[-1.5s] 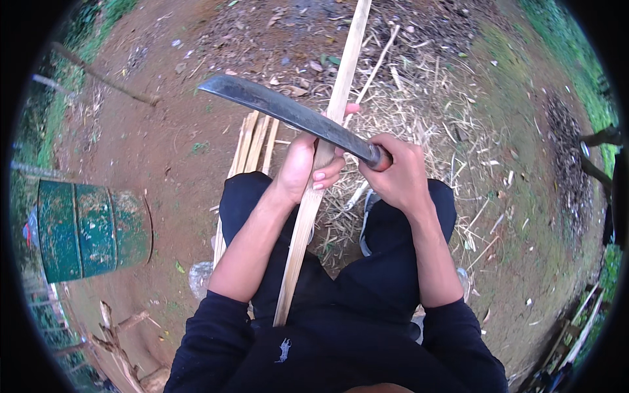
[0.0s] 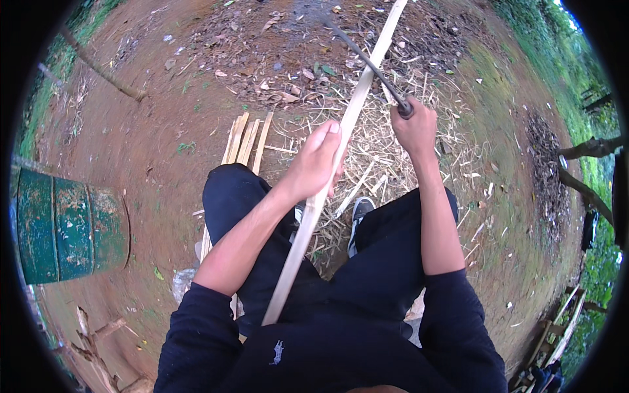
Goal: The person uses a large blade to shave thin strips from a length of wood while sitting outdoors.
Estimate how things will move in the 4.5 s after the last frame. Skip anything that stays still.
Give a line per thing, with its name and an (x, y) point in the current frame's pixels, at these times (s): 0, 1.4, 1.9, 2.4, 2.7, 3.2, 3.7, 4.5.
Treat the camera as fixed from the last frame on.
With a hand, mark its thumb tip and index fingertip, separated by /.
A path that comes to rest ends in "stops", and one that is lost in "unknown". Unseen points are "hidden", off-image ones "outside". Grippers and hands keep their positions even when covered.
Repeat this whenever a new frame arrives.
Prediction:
machete with wooden handle: (371, 67) (383, 75) (412, 76) (373, 71) (372, 72) (397, 78) (447, 85) (305, 124)
long pale wood strip: (334, 160) (315, 167) (305, 187) (311, 160) (328, 153) (354, 166) (359, 162) (333, 146)
left hand: (336, 127)/(345, 144) (331, 132)/(339, 147) (275, 216)/(284, 234) (316, 157)/(322, 145) (341, 122)/(357, 126) (352, 156)/(358, 168) (362, 172)/(357, 182) (340, 146)/(339, 144)
right hand: (390, 111)/(398, 118) (414, 107)/(416, 110) (431, 117)/(431, 120) (375, 117)/(386, 138) (366, 119)/(363, 133) (385, 112)/(384, 122) (422, 100)/(420, 114) (359, 140)/(367, 138)

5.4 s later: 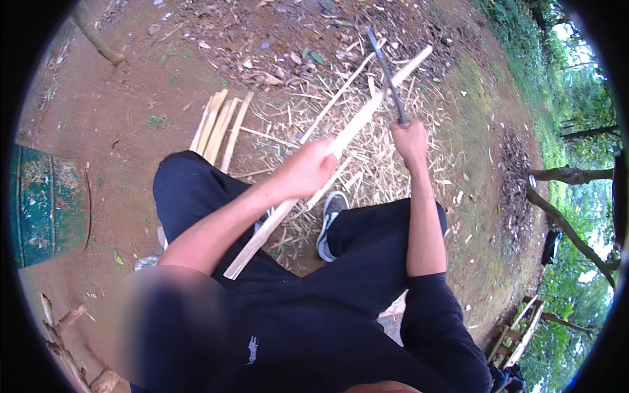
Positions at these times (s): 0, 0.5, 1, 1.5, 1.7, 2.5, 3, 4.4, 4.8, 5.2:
machete with wooden handle: (389, 82) (380, 173) (381, 159) (375, 163) (382, 150) (427, 67) (369, 61) (386, 89) (331, 103) (333, 101)
long pale wood strip: (332, 152) (284, 156) (287, 157) (285, 160) (294, 151) (321, 136) (323, 123) (333, 141) (335, 146) (328, 146)
left hand: (333, 152)/(332, 156) (304, 129)/(309, 130) (316, 133)/(323, 137) (314, 132)/(319, 136) (323, 129)/(328, 132) (343, 114)/(340, 120) (340, 114)/(342, 116) (339, 151)/(340, 147) (343, 154)/(353, 150) (331, 151)/(341, 151)
right hand: (399, 123)/(399, 128) (386, 171)/(386, 175) (381, 155)/(388, 169) (382, 165)/(385, 175) (385, 147)/(402, 153) (444, 80)/(452, 96) (388, 106)/(399, 89) (401, 122)/(399, 131) (379, 132)/(382, 138) (379, 130)/(383, 138)

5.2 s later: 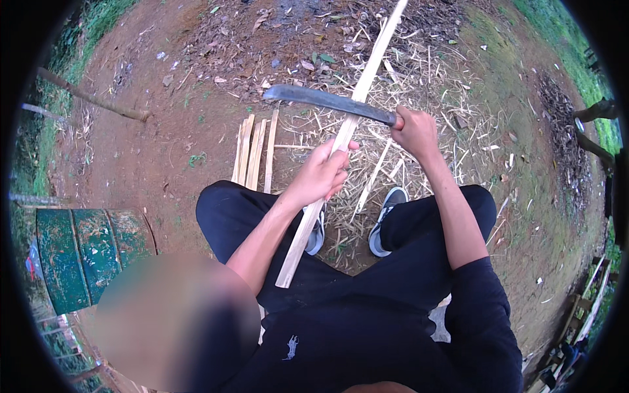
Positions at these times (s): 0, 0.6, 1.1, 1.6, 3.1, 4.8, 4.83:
machete with wooden handle: (339, 103) (337, 105) (328, 137) (331, 122) (324, 135) (323, 118) (316, 125)
long pale wood strip: (340, 149) (333, 153) (330, 154) (347, 167) (339, 153) (334, 141) (333, 142)
left hand: (343, 154)/(355, 151) (340, 158)/(351, 155) (336, 159)/(348, 151) (354, 167)/(365, 167) (342, 160)/(349, 157) (330, 141)/(337, 142) (332, 144)/(338, 144)
right hand: (393, 118)/(400, 125) (389, 120)/(393, 125) (391, 125)/(397, 130) (387, 135)/(393, 138) (387, 134)/(393, 140) (383, 135)/(386, 137) (380, 138)/(384, 139)

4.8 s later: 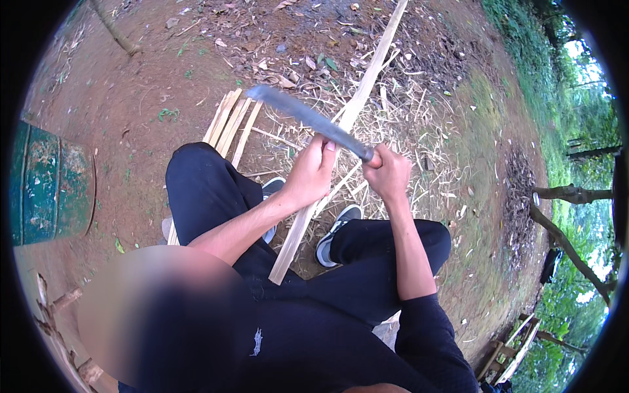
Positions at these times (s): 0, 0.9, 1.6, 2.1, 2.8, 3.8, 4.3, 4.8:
machete with wooden handle: (317, 122) (362, 105) (423, 116) (454, 106) (443, 125) (405, 124) (378, 110) (413, 108)
long pale wood strip: (335, 143) (340, 157) (339, 167) (347, 174) (370, 188) (341, 175) (338, 168) (340, 185)
left hand: (335, 145)/(337, 147) (345, 152)/(345, 148) (340, 168)/(344, 162) (345, 175)/(345, 175) (384, 185)/(386, 188) (346, 181)/(349, 182) (345, 168)/(350, 178) (341, 194)/(339, 203)
right hand: (374, 155)/(377, 157) (391, 142)/(397, 150) (414, 139)/(414, 144) (418, 131)/(408, 129) (406, 151)/(407, 148) (412, 155)/(411, 160) (399, 152)/(400, 159) (422, 155)/(424, 159)

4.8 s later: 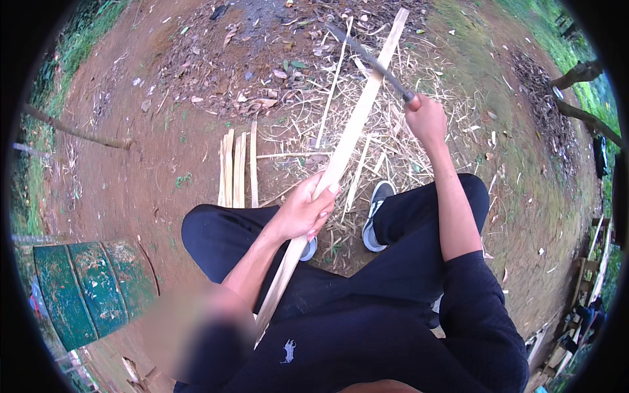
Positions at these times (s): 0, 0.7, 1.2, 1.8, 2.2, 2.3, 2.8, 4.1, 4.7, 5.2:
machete with wooden handle: (377, 67) (428, 61) (329, 81) (295, 131) (303, 151) (302, 149) (287, 133) (340, 103) (322, 156) (387, 118)
long pale wood strip: (331, 177) (346, 170) (310, 177) (315, 171) (312, 172) (308, 178) (309, 175) (312, 183) (320, 180) (318, 167)
left hand: (335, 185)/(340, 193) (323, 220)/(325, 231) (318, 185)/(327, 172) (328, 157)/(337, 167) (318, 166)/(326, 174) (318, 164)/(327, 173) (319, 161)/(328, 169) (324, 163)/(330, 168) (331, 174)/(337, 179) (325, 172)/(330, 179)
right hand: (411, 106)/(415, 109) (393, 102)/(402, 103) (339, 149)/(349, 157) (352, 145)/(356, 142) (348, 155)/(349, 147) (348, 154)/(348, 147) (337, 152)/(353, 153) (377, 126)/(382, 130) (370, 138)/(375, 141) (378, 127)/(378, 131)

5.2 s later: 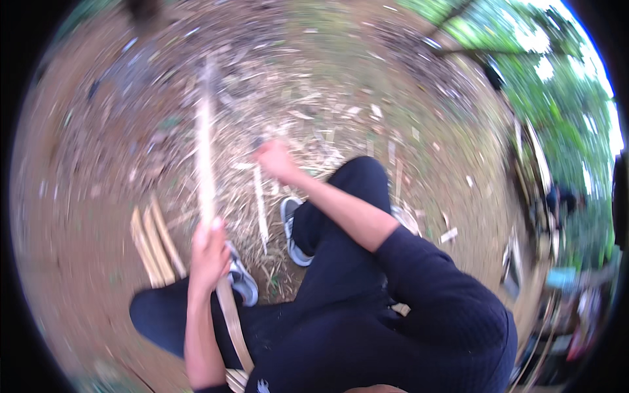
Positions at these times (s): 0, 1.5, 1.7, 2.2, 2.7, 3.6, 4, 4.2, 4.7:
machete with wooden handle: (258, 143) (205, 219) (207, 199) (196, 214) (201, 210) (250, 97) (262, 95) (234, 107) (193, 192)
long pale wood strip: (209, 221) (211, 248) (201, 249) (212, 249) (214, 247) (209, 232) (231, 249) (223, 253) (216, 258)
left hand: (217, 223)/(225, 227) (211, 224)/(222, 224) (201, 226)/(211, 219) (212, 224)/(218, 216) (215, 225)/(221, 214) (197, 228)/(215, 219) (221, 230)/(240, 238) (219, 209)/(235, 198) (207, 214)/(226, 209)
right hand: (252, 156)/(255, 159) (241, 187)/(247, 183) (240, 175)/(244, 173) (237, 182)/(243, 179) (241, 172)/(246, 172) (252, 130)/(257, 141) (249, 137)/(239, 137) (239, 164)/(230, 157) (250, 181)/(256, 176)

